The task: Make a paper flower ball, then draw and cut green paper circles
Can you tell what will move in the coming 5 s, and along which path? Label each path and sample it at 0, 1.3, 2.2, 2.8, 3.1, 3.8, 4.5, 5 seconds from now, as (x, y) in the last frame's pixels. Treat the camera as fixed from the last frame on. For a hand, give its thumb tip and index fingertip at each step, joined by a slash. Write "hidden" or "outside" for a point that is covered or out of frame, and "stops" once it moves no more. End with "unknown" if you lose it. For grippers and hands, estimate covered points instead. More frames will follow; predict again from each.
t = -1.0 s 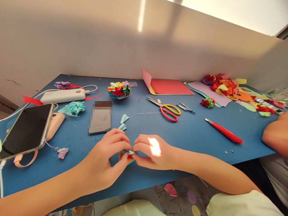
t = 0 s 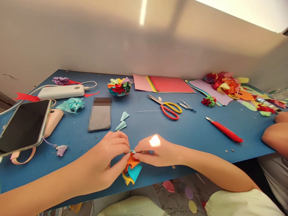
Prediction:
small multicolored folded paper flower: (131, 169) (132, 176) (133, 169) (133, 172) (134, 174) (135, 168) (133, 180) (133, 177)
left hand: (128, 155)/(131, 164) (130, 156)/(127, 169) (129, 152)/(129, 163) (127, 156)/(123, 170) (130, 157)/(124, 172) (129, 156)/(123, 171) (126, 167)/(122, 179) (125, 164)/(122, 176)
right hand: (135, 157)/(142, 163) (137, 166)/(134, 163) (138, 156)/(135, 158) (138, 158)/(136, 160) (136, 162)/(138, 162) (137, 156)/(140, 160) (138, 164)/(146, 170) (138, 162)/(139, 167)

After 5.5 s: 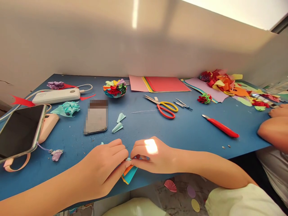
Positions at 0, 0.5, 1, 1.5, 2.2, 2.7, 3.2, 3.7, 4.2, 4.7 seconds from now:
small multicolored folded paper flower: (129, 172) (129, 168) (129, 170) (128, 161) (127, 150) (126, 147) (127, 157) (127, 158) (127, 163) (128, 163)
left hand: (123, 160)/(119, 172) (123, 158)/(121, 169) (121, 160)/(121, 176) (122, 161)/(126, 164) (121, 157)/(129, 159) (117, 168)/(127, 163) (119, 175)/(125, 179) unknown
right hand: (131, 162)/(134, 161) (132, 158)/(137, 158) (134, 161)/(146, 167) (135, 158)/(140, 161) (137, 152)/(138, 154) (136, 153)/(135, 155) (135, 168)/(129, 153) (132, 155)/(133, 152) (130, 163)/(132, 156) (133, 157)/(135, 158)

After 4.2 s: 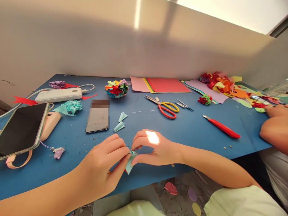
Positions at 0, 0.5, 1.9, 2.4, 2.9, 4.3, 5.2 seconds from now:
small multicolored folded paper flower: (130, 161) (130, 161) (131, 165) (133, 169) (135, 167) (130, 144) (132, 144)
left hand: (125, 153)/(132, 159) (125, 153)/(126, 162) (126, 154)/(129, 162) (126, 157)/(128, 165) (126, 159)/(127, 162) (126, 162)/(132, 158) (126, 178)/(134, 163)
right hand: (133, 161)/(135, 154) (135, 155)/(137, 156) (137, 154)/(131, 153) (135, 157)/(132, 156) (136, 156)/(134, 157) (137, 150)/(134, 152) (138, 154)/(137, 141)

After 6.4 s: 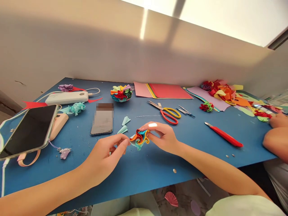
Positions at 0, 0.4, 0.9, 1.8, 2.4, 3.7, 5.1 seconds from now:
small multicolored folded paper flower: (140, 139) (138, 149) (136, 157) (132, 158) (132, 160) (133, 166) (135, 169)
left hand: (128, 141)/(129, 146) (137, 152)/(128, 159) (129, 149)/(130, 153) (128, 150)/(131, 154) (126, 152)/(126, 162) (128, 157)/(127, 170) (132, 158)/(129, 174)
right hand: (146, 135)/(142, 133) (145, 146)/(138, 146) (138, 147)/(136, 142) (135, 150)/(134, 150) (138, 151)/(134, 150) (139, 155)/(137, 157) (136, 161)/(139, 159)

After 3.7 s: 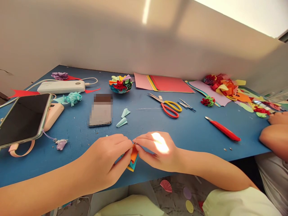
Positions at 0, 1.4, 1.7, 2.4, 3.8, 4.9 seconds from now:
small multicolored folded paper flower: (133, 158) (135, 161) (135, 162) (135, 161) (134, 162) (134, 137)
left hand: (128, 149)/(127, 162) (132, 150)/(129, 166) (130, 149)/(125, 162) (131, 152)/(127, 162) (128, 155)/(126, 166) (116, 131)/(125, 126)
right hand: (140, 148)/(137, 150) (136, 153)/(139, 151) (140, 152)/(142, 156) (139, 150)/(136, 151) (139, 154)/(135, 156) (146, 137)/(145, 138)

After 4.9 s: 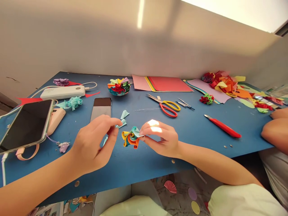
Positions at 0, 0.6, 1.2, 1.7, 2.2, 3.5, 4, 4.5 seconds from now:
small multicolored folded paper flower: (131, 137) (133, 137) (133, 135) (136, 135) (135, 134) (142, 122) (147, 113) (147, 110)
large multicolored paper flower ball: (119, 86) (119, 86) (119, 86) (119, 86) hidden (135, 103) (134, 105) (135, 107)
left hand: (115, 132)/(123, 127) (121, 135)/(130, 136) (108, 124)/(120, 120) (112, 82)/(110, 77) unknown
right hand: (143, 137)/(142, 138) (141, 134)/(137, 133) (141, 134)/(137, 132) (143, 133)/(140, 132) (143, 133)/(140, 132) (148, 122)/(146, 121) (152, 115)/(150, 112) (150, 111)/(148, 108)

